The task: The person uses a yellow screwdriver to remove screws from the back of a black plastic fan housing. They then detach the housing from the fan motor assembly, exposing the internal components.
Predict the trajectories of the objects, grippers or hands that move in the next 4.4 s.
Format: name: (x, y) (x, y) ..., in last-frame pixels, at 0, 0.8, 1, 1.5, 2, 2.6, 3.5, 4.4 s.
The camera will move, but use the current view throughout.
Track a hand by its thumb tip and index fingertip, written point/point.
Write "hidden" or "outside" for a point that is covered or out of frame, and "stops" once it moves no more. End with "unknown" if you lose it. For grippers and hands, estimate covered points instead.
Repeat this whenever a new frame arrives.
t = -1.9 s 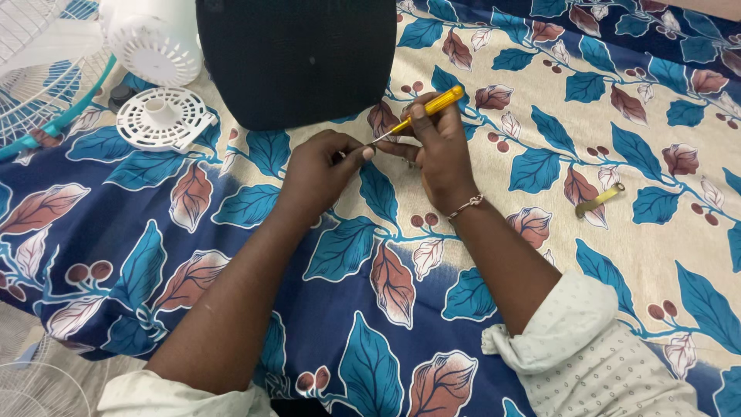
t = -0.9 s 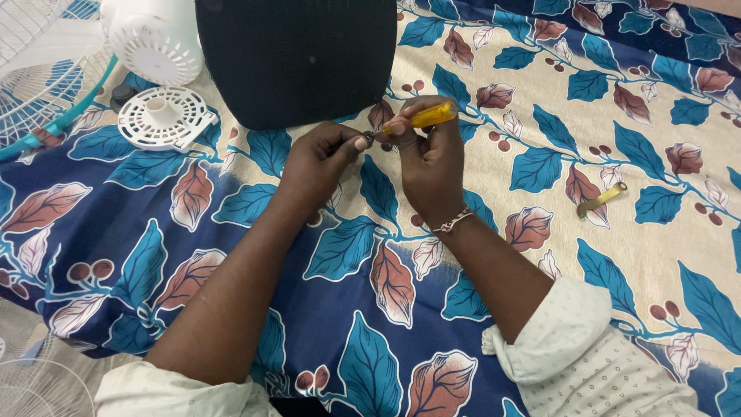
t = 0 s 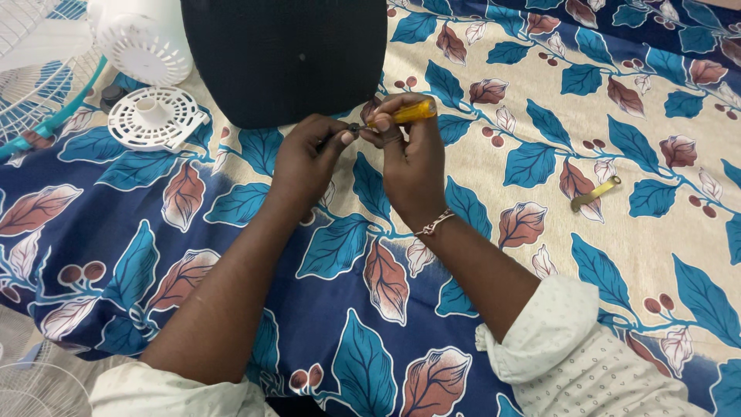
yellow screwdriver: (403, 116) (403, 113) (401, 113) (406, 114) (415, 115) (402, 115) (388, 133) (376, 136)
small black rubber foot: (353, 130) (352, 138) hidden hidden hidden hidden (344, 145) (341, 141)
left hand: (353, 136)/(353, 134) (350, 139)/(354, 134) (351, 150)/(356, 142) (363, 155)/(363, 135) (346, 182)/(347, 158) (350, 163)/(347, 155) (335, 130)/(344, 148) (335, 133)/(343, 143)
right hand: (379, 118)/(383, 111) (384, 111)/(389, 107) (379, 114)/(386, 108) (391, 111)/(394, 107) (403, 107)/(408, 102) (393, 109)/(395, 100) (363, 137)/(380, 125) (356, 139)/(360, 131)

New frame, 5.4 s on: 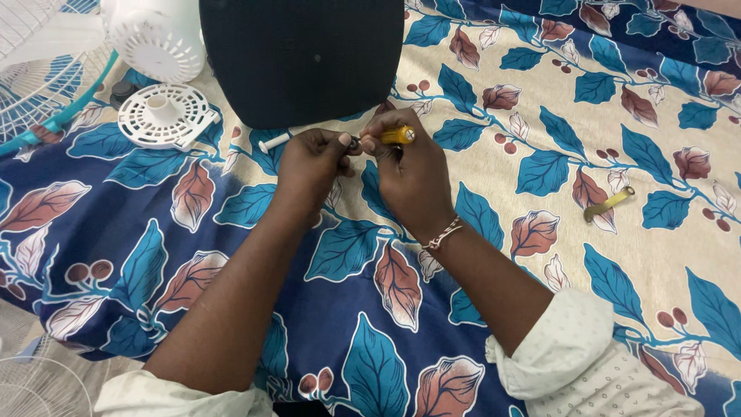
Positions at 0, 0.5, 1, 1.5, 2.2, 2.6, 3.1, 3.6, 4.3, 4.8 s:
yellow screwdriver: (390, 137) (387, 122) (395, 125) (404, 124) (405, 118) (414, 117) (412, 119) (415, 114) (409, 133) (431, 112)
small black rubber foot: (353, 144) (356, 143) (354, 141) (359, 138) (360, 142) (361, 142) (362, 141) (364, 143) (367, 153) (367, 149)
left hand: (348, 135)/(354, 145) (353, 139)/(356, 146) (350, 135)/(354, 139) (357, 138)/(358, 131) (356, 145)/(356, 136) (356, 146)/(359, 136) (359, 147)/(361, 137) (360, 146)/(363, 135) (368, 158)/(370, 145) (362, 158)/(364, 142)
right hand: (365, 139)/(376, 132) (363, 129)/(377, 119) (373, 128)/(383, 121) (381, 126)/(390, 120) (385, 119)/(395, 110) (404, 111)/(410, 111) (408, 111)/(407, 116) (405, 109)/(406, 105) (411, 118)/(398, 132) (426, 100)/(421, 107)

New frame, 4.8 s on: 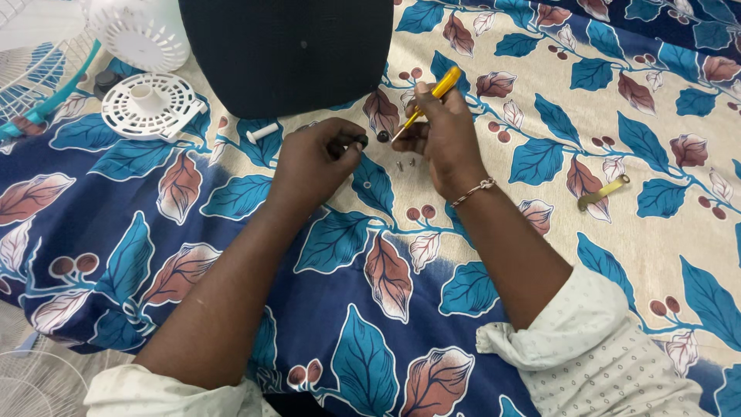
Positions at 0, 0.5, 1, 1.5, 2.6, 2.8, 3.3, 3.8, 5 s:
yellow screwdriver: (428, 101) (433, 117) (425, 122) (403, 109) stops
black fan housing with teal rim: (288, 43) (288, 43) (288, 43) (288, 43) (288, 43) (288, 43) (288, 43) (288, 43) (255, 17)
small black rubber foot: (362, 140) (352, 131) (345, 131) (340, 122) (335, 117) (347, 102) (388, 84) (387, 84) (348, 61)
thin white plastic rod: hidden hidden (331, 129) (326, 124) (313, 120) (311, 120) hidden hidden (362, 95)
left hand: (357, 149)/(359, 133) (349, 144)/(353, 126) (342, 143)/(345, 126) (335, 133)/(335, 117) (333, 130)/(330, 111) (332, 120)/(324, 107) (370, 103)/(382, 106) (354, 105)/(371, 103) (317, 66)/(339, 63)
right hand: (423, 89)/(417, 96) (428, 125)/(438, 109) (434, 147)/(427, 140) (421, 136)/(423, 127) (338, 121)/(336, 107) (350, 108)/(348, 95) (394, 82)/(388, 68) (390, 87)/(385, 72) (351, 63)/(344, 53)

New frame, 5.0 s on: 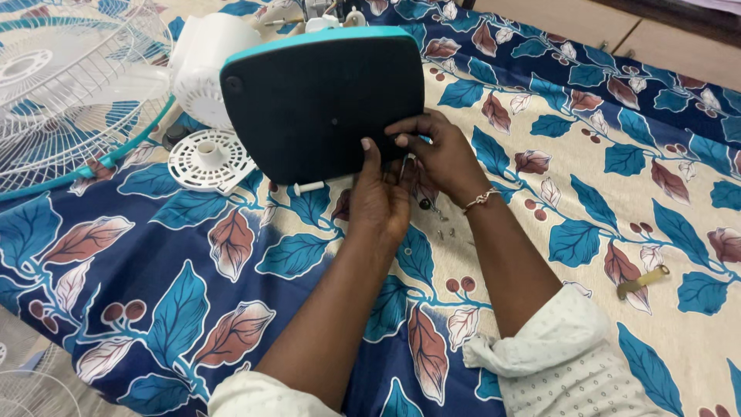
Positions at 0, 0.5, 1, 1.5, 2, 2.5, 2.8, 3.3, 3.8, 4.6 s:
black fan housing with teal rim: (324, 110) (312, 67) (300, 59) (291, 73) (289, 70) (288, 70) (296, 67) (304, 70) (319, 60) (325, 59)
small black rubber foot: (394, 139) (427, 109) (417, 117) (410, 119) (406, 120) (400, 132) (399, 134) (400, 136) (399, 130) hidden
thin white plastic rod: (403, 168) (410, 157) (419, 143) (402, 140) (376, 148) hidden hidden hidden hidden hidden
left hand: (365, 142)/(383, 137) (368, 120)/(360, 114) (360, 108)/(349, 105) (355, 115)/(346, 104) (349, 112)/(350, 102) (345, 112)/(350, 105) (351, 107)/(346, 106) (360, 109)/(347, 106) (393, 126)/(362, 102) (399, 144)/(369, 113)
right hand: (397, 141)/(391, 131) (435, 112)/(427, 100) (425, 121)/(415, 111) (418, 119)/(409, 110) (413, 125)/(408, 112) (408, 136)/(404, 123) (407, 139)/(405, 125) (407, 142)/(407, 130) (405, 134)/(406, 127) (422, 155)/(416, 146)

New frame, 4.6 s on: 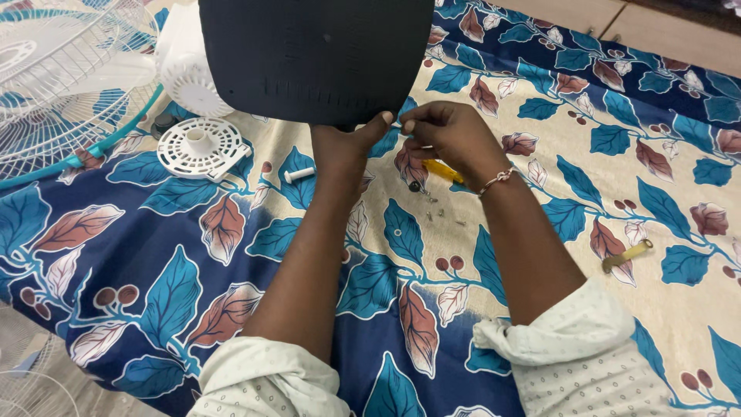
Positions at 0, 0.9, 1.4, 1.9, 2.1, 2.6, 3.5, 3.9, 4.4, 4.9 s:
yellow screwdriver: (447, 174) (431, 135) (423, 143) (423, 143) (421, 143) (413, 147) (393, 149) (387, 150) (383, 154) (378, 159)
black fan housing with teal rim: (317, 32) (309, 28) (300, 32) (294, 30) (293, 31) (292, 32) (288, 55) (303, 64) (300, 59) (296, 44)
left hand: (391, 120)/(361, 91) (385, 117)/(354, 90) (380, 116)/(348, 91) (375, 113)/(341, 86) (375, 114)/(341, 88) (375, 113)/(346, 92) (368, 120)/(338, 90) (372, 131)/(331, 101) (367, 138)/(314, 103) (365, 135)/(316, 101)
right hand: (414, 132)/(408, 125) (441, 127)/(436, 103) (424, 133)/(432, 136) (421, 129)/(424, 124) (417, 130)/(421, 124) (410, 135)/(414, 125) (397, 156)/(404, 147) (401, 149)/(402, 145) (394, 145)/(396, 132) (379, 145)/(393, 148)

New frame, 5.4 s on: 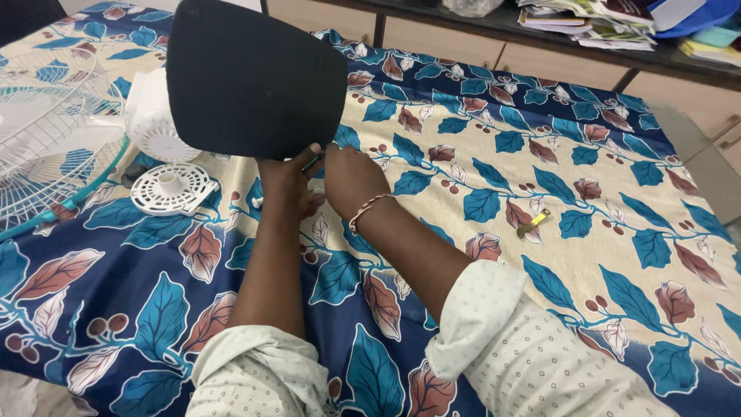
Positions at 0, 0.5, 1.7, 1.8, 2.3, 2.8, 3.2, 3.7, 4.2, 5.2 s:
yellow screwdriver: (333, 151) (335, 149) (336, 153) (336, 154) (338, 163) (331, 155) (332, 150) (335, 153) (341, 154) (352, 154)
black fan housing with teal rim: (256, 81) (246, 80) (255, 89) (253, 88) (255, 87) (250, 86) (244, 82) (251, 87) (251, 88) (268, 99)
left hand: (318, 149)/(274, 127) (315, 147)/(272, 132) (321, 148)/(277, 130) (321, 149)/(281, 129) (321, 145)/(279, 129) (315, 145)/(273, 129) (316, 141)/(272, 129) (319, 144)/(282, 125) (319, 145)/(276, 129) (322, 147)/(296, 135)
right hand: (336, 172)/(338, 160) (333, 155)/(329, 159) (354, 171)/(351, 166) (351, 176)/(349, 169) (326, 164)/(349, 165) (338, 157)/(345, 165) (337, 155)/(345, 172) (338, 159)/(343, 161) (342, 162)/(343, 174) (330, 160)/(348, 148)

